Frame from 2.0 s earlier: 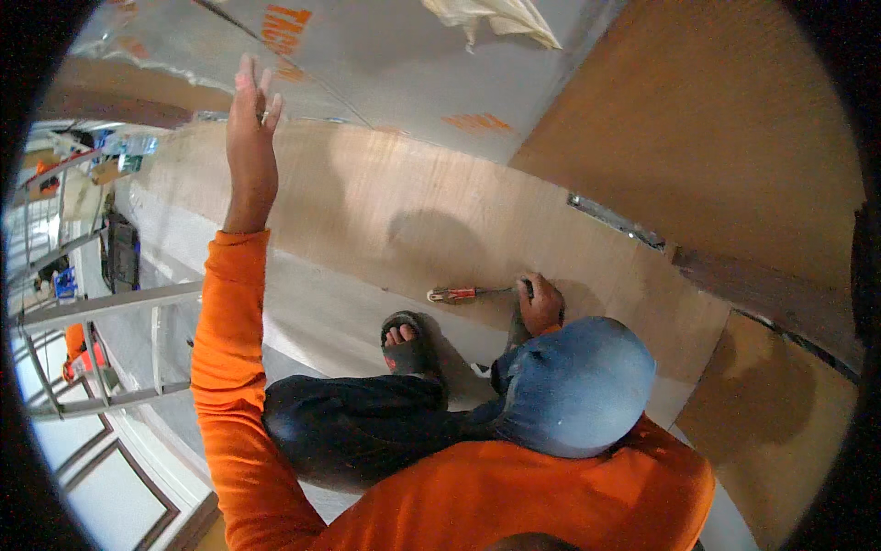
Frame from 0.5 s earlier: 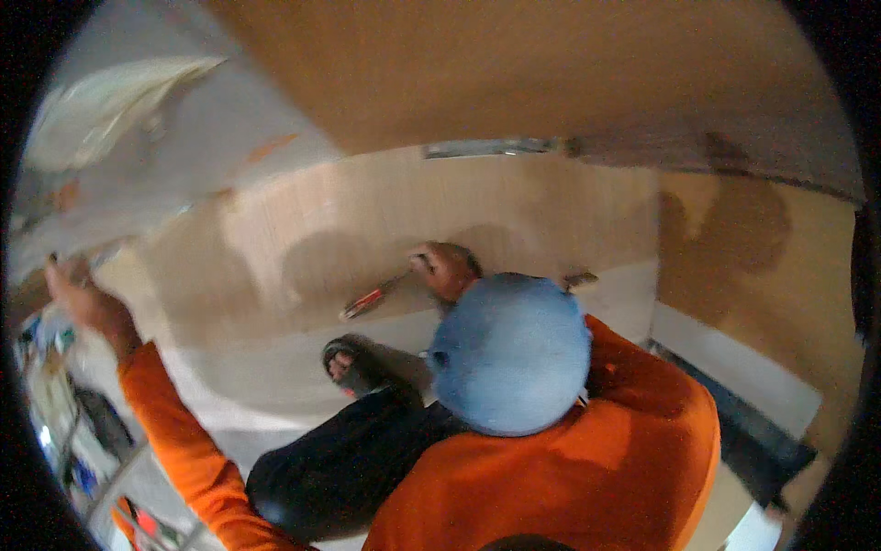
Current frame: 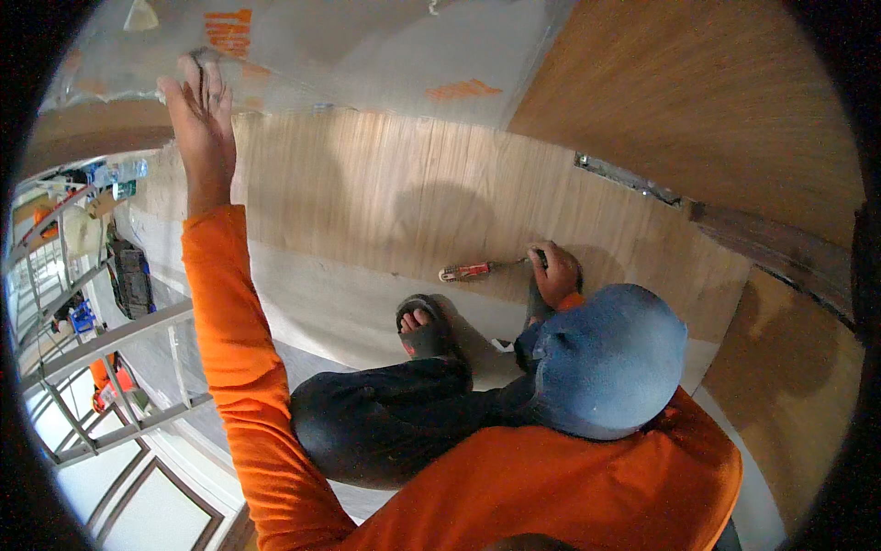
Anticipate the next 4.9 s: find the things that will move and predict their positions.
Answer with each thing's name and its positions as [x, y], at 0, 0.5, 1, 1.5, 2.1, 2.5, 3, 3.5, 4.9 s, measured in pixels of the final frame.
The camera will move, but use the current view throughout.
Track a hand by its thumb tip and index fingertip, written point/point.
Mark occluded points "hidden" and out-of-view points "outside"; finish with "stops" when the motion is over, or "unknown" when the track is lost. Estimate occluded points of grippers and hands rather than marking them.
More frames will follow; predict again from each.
small metal wrench: [541, 258] [548, 257] [679, 201] [713, 162] [571, 280] [574, 282] [681, 217] [718, 146] [523, 285]
wooden swing door with grey TACO film: [537, 62] [537, 62] [554, 71] [552, 57] [550, 69] [550, 69] [550, 69] [547, 33] [490, 28]
left hand: [162, 84]/[190, 67] [171, 101]/[195, 72] [301, 74]/[273, 43] [338, 42]/[319, 1] [451, 287]/[457, 249] [452, 287]/[464, 249] [370, 157]/[326, 78] outside [430, 254]/[432, 222]
right hand: [534, 253]/[536, 248] [539, 255]/[541, 247] [662, 190]/[661, 192] [677, 124]/[692, 156] [550, 276]/[559, 271] [550, 277]/[561, 275] [638, 192]/[657, 211] [683, 104]/[709, 146] [511, 283]/[528, 280]

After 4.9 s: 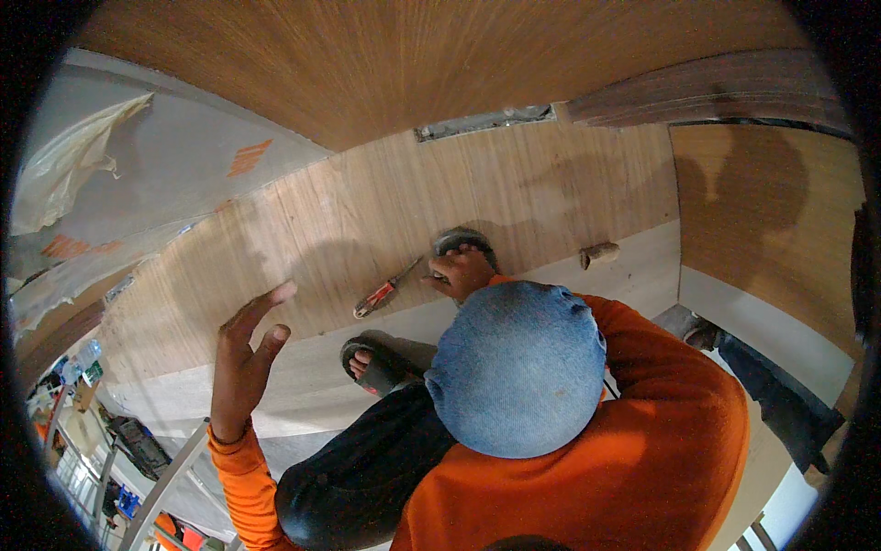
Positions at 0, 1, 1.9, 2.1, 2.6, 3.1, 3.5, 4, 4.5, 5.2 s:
left hand: [289, 325]/[286, 292] [379, 303]/[376, 281] unknown

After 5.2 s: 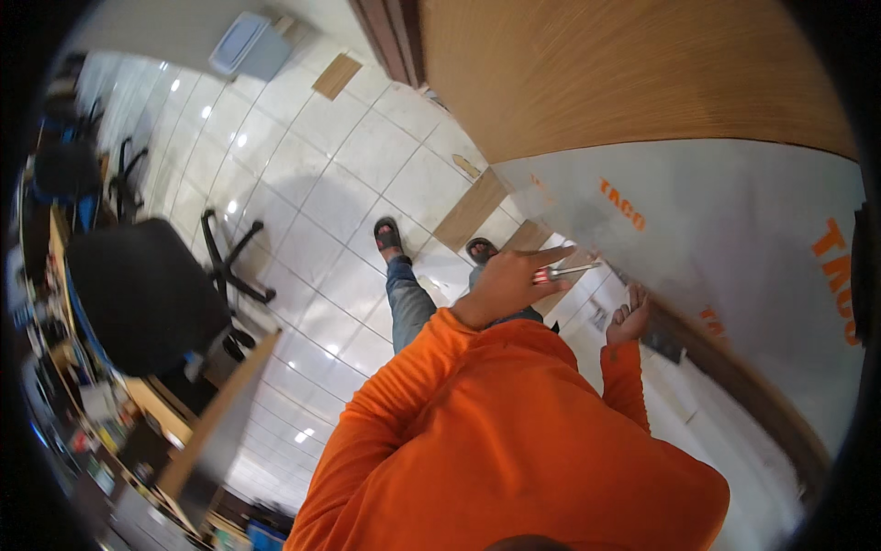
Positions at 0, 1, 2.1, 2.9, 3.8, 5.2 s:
red-handled screwdriver: [553, 274] [407, 150] [415, 143] stops
small metal wrench: hidden [493, 193] [485, 142] [472, 126] [455, 116] [449, 107]
wooden swing door with grey TACO film: [674, 145] [497, 104] stops
left hand: [566, 292]/[567, 250] [396, 159]/[396, 158] [406, 149]/[418, 135] [407, 153]/[420, 135] [403, 161]/[424, 136] [406, 162]/[426, 134]
right hand: [650, 289]/[638, 282] [500, 181]/[498, 179] [482, 138]/[484, 136] [469, 122]/[470, 119] [452, 112]/[453, 109] [445, 103]/[451, 105]

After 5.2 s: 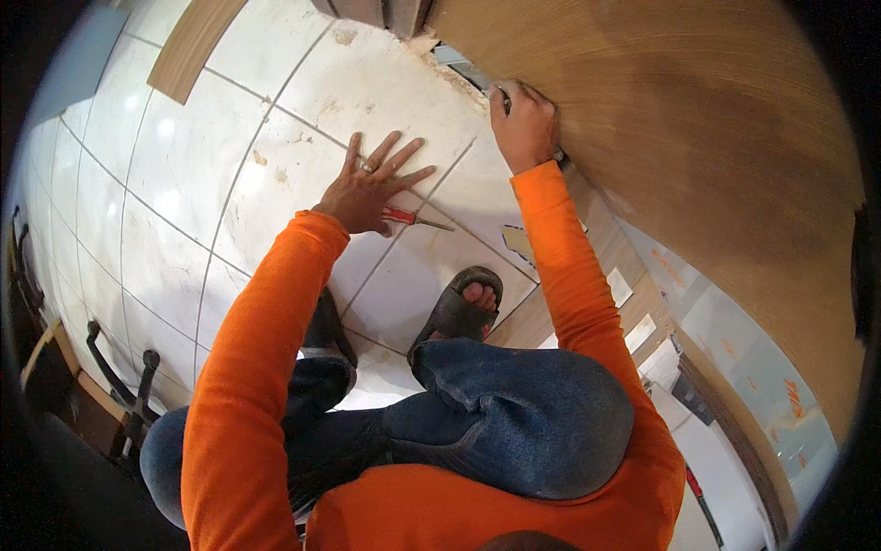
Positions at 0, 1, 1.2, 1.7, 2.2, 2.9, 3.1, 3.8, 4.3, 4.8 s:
small metal wrench: [502, 101] [515, 116] [527, 127] [508, 105] [530, 131] [517, 124] [534, 135] [504, 103] [522, 126] [519, 123]
right hand: [493, 90]/[504, 94] [508, 109]/[510, 109] [516, 118]/[516, 117] [499, 97]/[506, 98] [516, 123]/[520, 120] [508, 117]/[513, 117] [521, 124]/[524, 122] [497, 96]/[503, 96] [515, 116]/[520, 115] [509, 115]/[514, 114]

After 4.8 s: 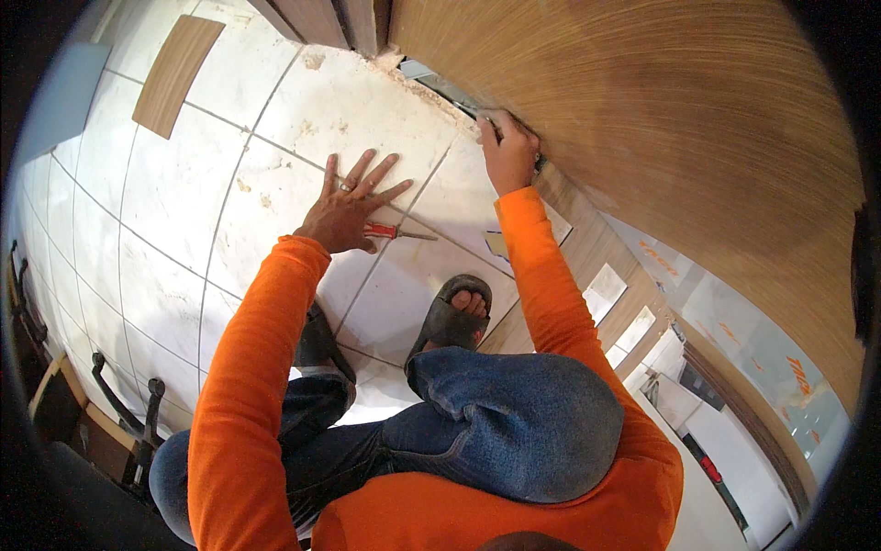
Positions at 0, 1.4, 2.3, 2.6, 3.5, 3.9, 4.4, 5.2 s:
red-handled screwdriver: [394, 231] [394, 231] outside outside hidden hidden hidden hidden
small metal wrench: [491, 128] [520, 135] [689, 533] [743, 531] hidden hidden hidden [849, 342]
wooden swing door with grey TACO film: [757, 369] [757, 369] [757, 369] [757, 369] [805, 380] [810, 368] [827, 388] [709, 376]
right hand: [481, 121]/[486, 119] [504, 128]/[510, 129] [694, 529]/[679, 530] outside unknown

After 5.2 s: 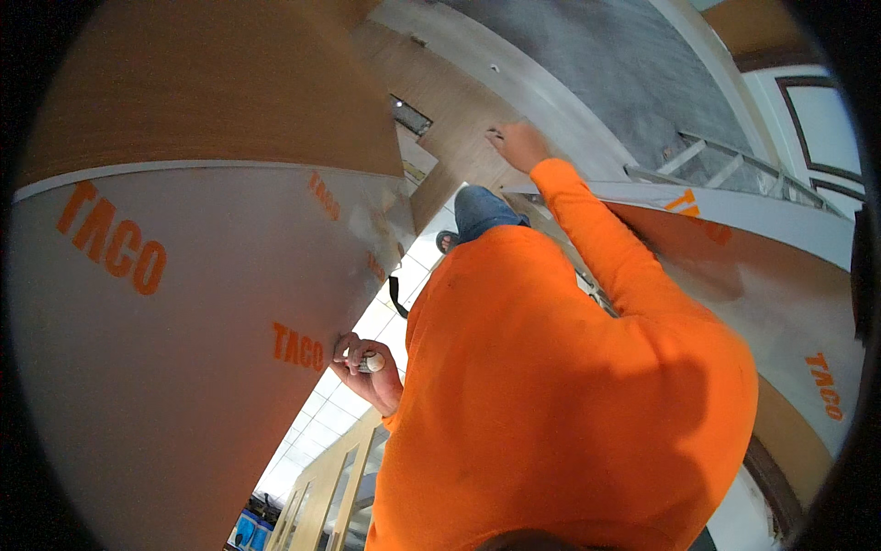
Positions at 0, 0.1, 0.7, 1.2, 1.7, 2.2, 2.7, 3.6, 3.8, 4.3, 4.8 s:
red-handled screwdriver: [366, 361] [370, 349] [410, 401] [471, 308] [463, 194] [456, 179] [470, 88] [480, 93] [481, 93] [482, 99] [485, 100]
small metal wrench: [497, 134] [528, 121] [468, 36] outside [419, 37] [402, 63] [429, 89] [400, 94] [403, 96] [403, 103] [405, 109]
wooden swing door with grey TACO film: [207, 207] [206, 195] [273, 314] [411, 312] [426, 269] [464, 178] stops
left hand: [327, 348]/[336, 351] [325, 346]/[332, 347] [375, 374]/[373, 371] [453, 357]/[440, 355] [426, 223]/[432, 240] [451, 178]/[452, 183] [474, 84]/[475, 93] [486, 92]/[487, 100] stops
right hand: [492, 137]/[498, 128] [505, 129]/[516, 124] [489, 63]/[497, 64] outside [422, 40]/[421, 37] [413, 79]/[410, 81] [433, 90]/[431, 88] [403, 99]/[400, 100] [404, 100]/[401, 102] [404, 105]/[402, 108] [407, 108]/[405, 112]

